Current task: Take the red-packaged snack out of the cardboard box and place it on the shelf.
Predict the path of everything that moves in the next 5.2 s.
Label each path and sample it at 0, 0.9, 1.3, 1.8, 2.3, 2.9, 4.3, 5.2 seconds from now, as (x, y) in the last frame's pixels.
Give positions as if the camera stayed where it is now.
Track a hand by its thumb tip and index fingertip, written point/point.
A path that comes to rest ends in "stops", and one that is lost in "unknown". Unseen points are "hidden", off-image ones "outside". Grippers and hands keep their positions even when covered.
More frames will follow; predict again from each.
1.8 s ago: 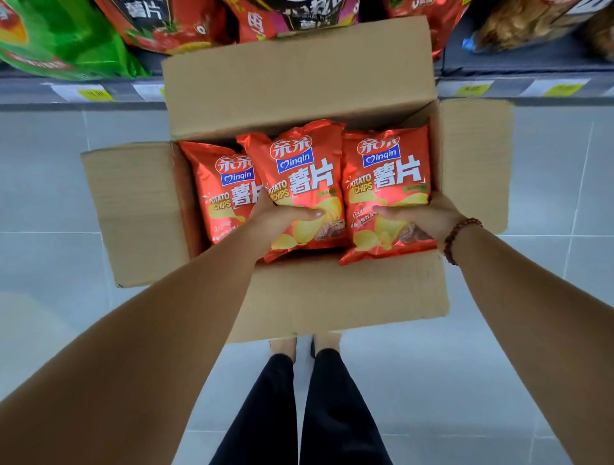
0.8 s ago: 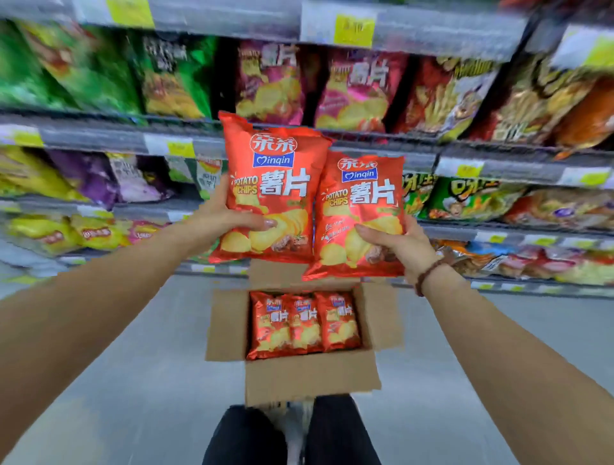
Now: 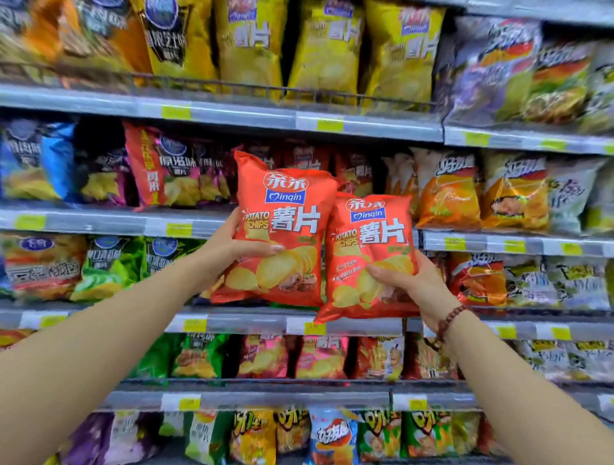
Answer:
red potato chip bag: (278, 233) (323, 181) (317, 180) (312, 174) (303, 180) (315, 179) (372, 176) (372, 174)
red potato chip bag: (370, 256) (387, 191) (374, 179) (362, 176) (356, 177) (362, 178) hidden hidden
left hand: (286, 253)/(270, 215) (333, 192)/(311, 170) (325, 180)/(305, 165) (321, 174)/(303, 163) (305, 177)/(291, 165) (318, 178)/(303, 164) (379, 179)/(370, 154) (351, 193)/(349, 194)
right hand: (369, 272)/(382, 249) (389, 193)/(396, 186) (372, 177)/(380, 175) (356, 178)/(372, 171) (332, 194)/(329, 166) (339, 196)/(341, 168) (356, 212)/(375, 160) (376, 204)/(384, 199)

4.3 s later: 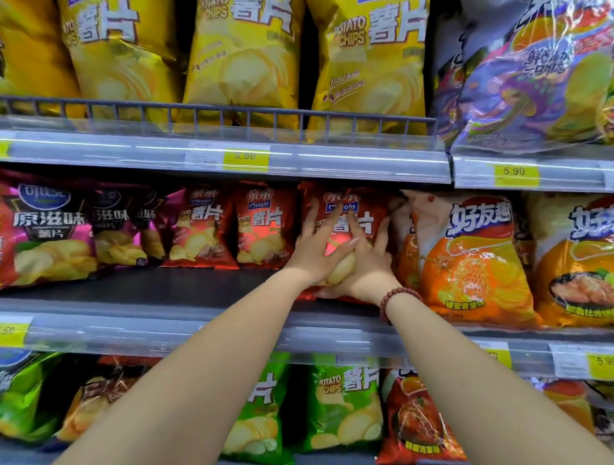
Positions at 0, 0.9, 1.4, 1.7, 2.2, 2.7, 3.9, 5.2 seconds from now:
red potato chip bag: (342, 238) (324, 240) stops
left hand: (355, 241)/(341, 202) (292, 274)/(294, 274) outside outside outside outside outside outside
right hand: (318, 296)/(348, 211) (338, 293)/(356, 282) outside outside outside outside outside outside

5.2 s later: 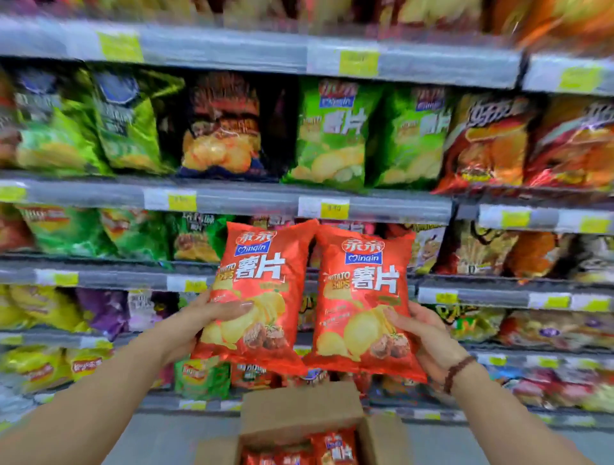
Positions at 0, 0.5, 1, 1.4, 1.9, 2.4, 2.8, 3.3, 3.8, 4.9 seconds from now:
red potato chip bag: (259, 294) (274, 62) outside outside outside outside outside outside outside outside
red potato chip bag: (365, 300) (441, 103) outside outside outside outside outside outside stops
left hand: (247, 320)/(250, 294) (257, 108)/(268, 97) outside outside outside outside outside outside outside outside
right hand: (387, 327)/(372, 306) (494, 120)/(450, 116) outside outside outside outside outside outside outside outside

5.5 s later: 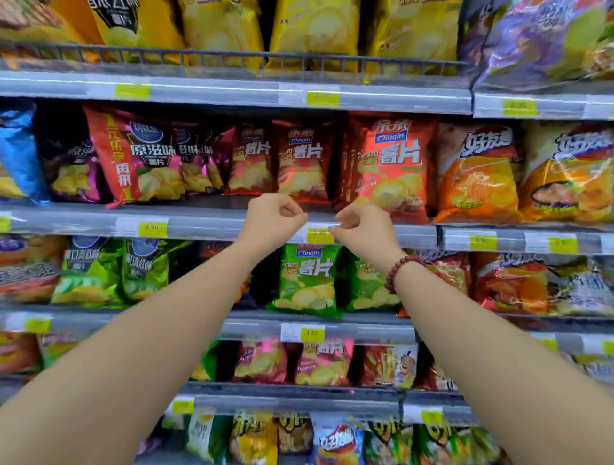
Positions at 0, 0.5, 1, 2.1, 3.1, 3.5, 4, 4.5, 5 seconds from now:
red potato chip bag: hidden outside outside outside outside (347, 351) (314, 222) (289, 169) (301, 167)
red potato chip bag: hidden outside outside outside outside (252, 353) (208, 228) (190, 182) (213, 169)
left hand: (305, 213)/(302, 217) (313, 418)/(312, 421) outside outside outside (278, 374)/(229, 331) (236, 231)/(187, 204) (197, 170)/(190, 168) (219, 161)/(208, 153)
right hand: (331, 225)/(335, 219) (351, 418)/(355, 406) outside outside outside (354, 373)/(341, 342) (318, 232)/(325, 210) (292, 160)/(294, 170) (288, 161)/(321, 160)

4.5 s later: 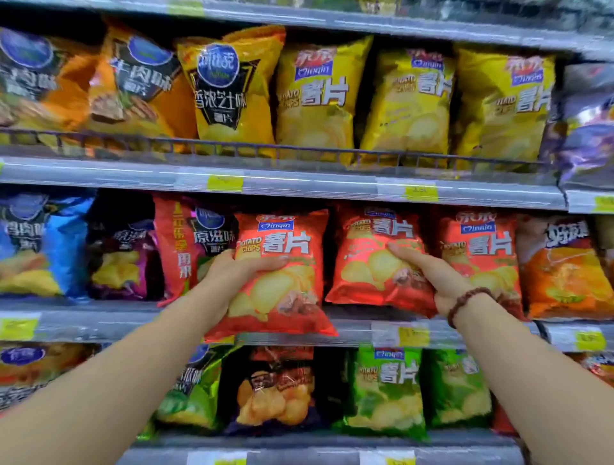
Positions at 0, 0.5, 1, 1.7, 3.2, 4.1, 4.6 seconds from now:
red potato chip bag: (275, 275) (290, 257) (305, 259) (387, 252) (395, 259) stops
left hand: (292, 264)/(267, 256) (302, 249)/(277, 237) (317, 246)/(299, 243) (400, 255)/(362, 238) outside outside outside
right hand: (385, 250)/(383, 259) (367, 247)/(385, 242) (374, 256)/(397, 243) (380, 274)/(417, 217) outside outside outside

